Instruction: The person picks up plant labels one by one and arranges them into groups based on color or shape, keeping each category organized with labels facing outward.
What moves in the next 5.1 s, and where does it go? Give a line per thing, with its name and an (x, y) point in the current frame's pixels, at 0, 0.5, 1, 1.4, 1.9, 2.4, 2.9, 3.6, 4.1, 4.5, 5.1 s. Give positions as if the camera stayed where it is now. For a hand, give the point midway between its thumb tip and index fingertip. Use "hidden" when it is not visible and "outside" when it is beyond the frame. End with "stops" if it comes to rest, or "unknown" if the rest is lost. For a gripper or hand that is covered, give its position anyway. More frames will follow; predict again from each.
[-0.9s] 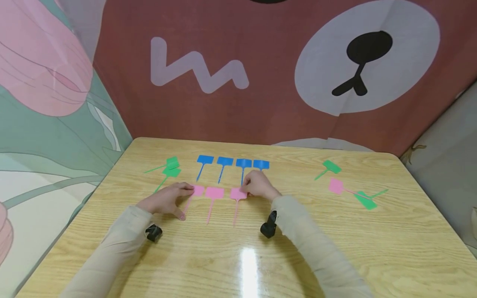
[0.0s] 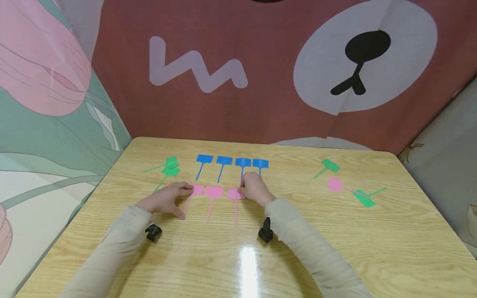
right hand: (241, 191) (247, 190) (258, 189) (268, 189) (281, 191) (297, 191) (312, 188) (331, 181) (335, 183) stops

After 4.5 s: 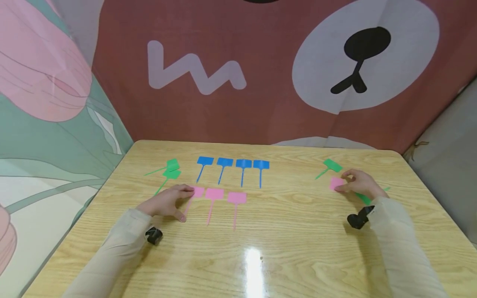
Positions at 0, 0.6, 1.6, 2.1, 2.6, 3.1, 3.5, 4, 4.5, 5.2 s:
pink plant label: (337, 185) (336, 184) (337, 187) (334, 184) (329, 183) (322, 182) (315, 182) (303, 186) (292, 189) (277, 193)
right hand: (340, 183) (339, 185) (342, 182) (343, 180) (336, 181) (329, 181) (323, 181) (310, 183) (301, 186) (286, 190)

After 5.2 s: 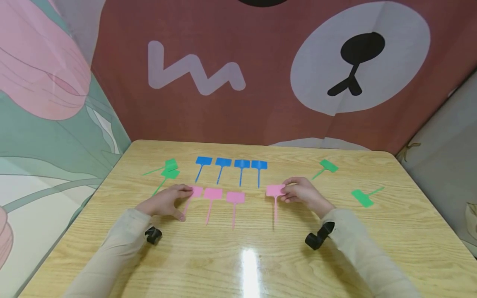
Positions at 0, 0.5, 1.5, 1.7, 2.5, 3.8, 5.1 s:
pink plant label: (276, 192) (267, 192) (259, 199) stops
right hand: (284, 189) (275, 190) (267, 196) (267, 197) (269, 196) (259, 220) (259, 222)

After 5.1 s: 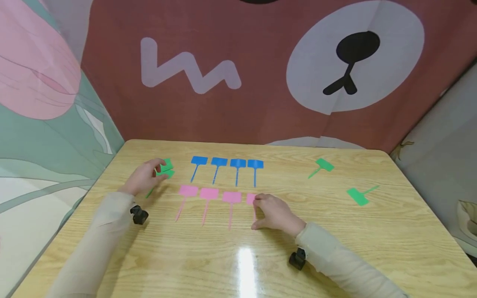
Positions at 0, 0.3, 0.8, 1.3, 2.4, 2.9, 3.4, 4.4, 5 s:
green plant label: (166, 165) (166, 165) (166, 165) (167, 163) (162, 162) (160, 165) (164, 167) (172, 194) (169, 217)
left hand: (169, 172) (161, 165) (164, 161) (169, 162) (162, 157) (159, 159) (161, 161) (170, 189) (166, 213)

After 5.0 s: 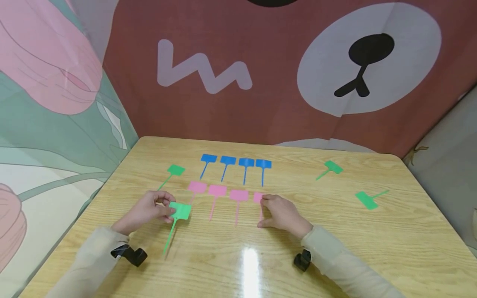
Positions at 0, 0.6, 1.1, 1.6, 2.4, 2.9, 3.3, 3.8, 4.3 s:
green plant label: (179, 212) (177, 227) stops
left hand: (176, 208) (176, 224) (177, 225) (177, 221) (172, 183) (174, 169) (173, 166) (175, 168) (176, 169)

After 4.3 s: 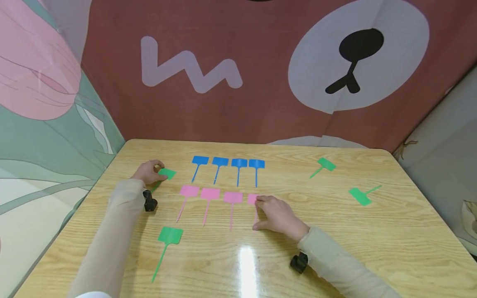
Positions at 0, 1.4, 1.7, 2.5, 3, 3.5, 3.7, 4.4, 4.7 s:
green plant label: (166, 174) (166, 172) (167, 170) (168, 167) (167, 174) (174, 181) (177, 185) (186, 201) (191, 211)
left hand: (167, 173) (166, 170) (166, 168) (165, 163) (163, 170) (171, 177) (174, 181) (183, 197) (187, 206)

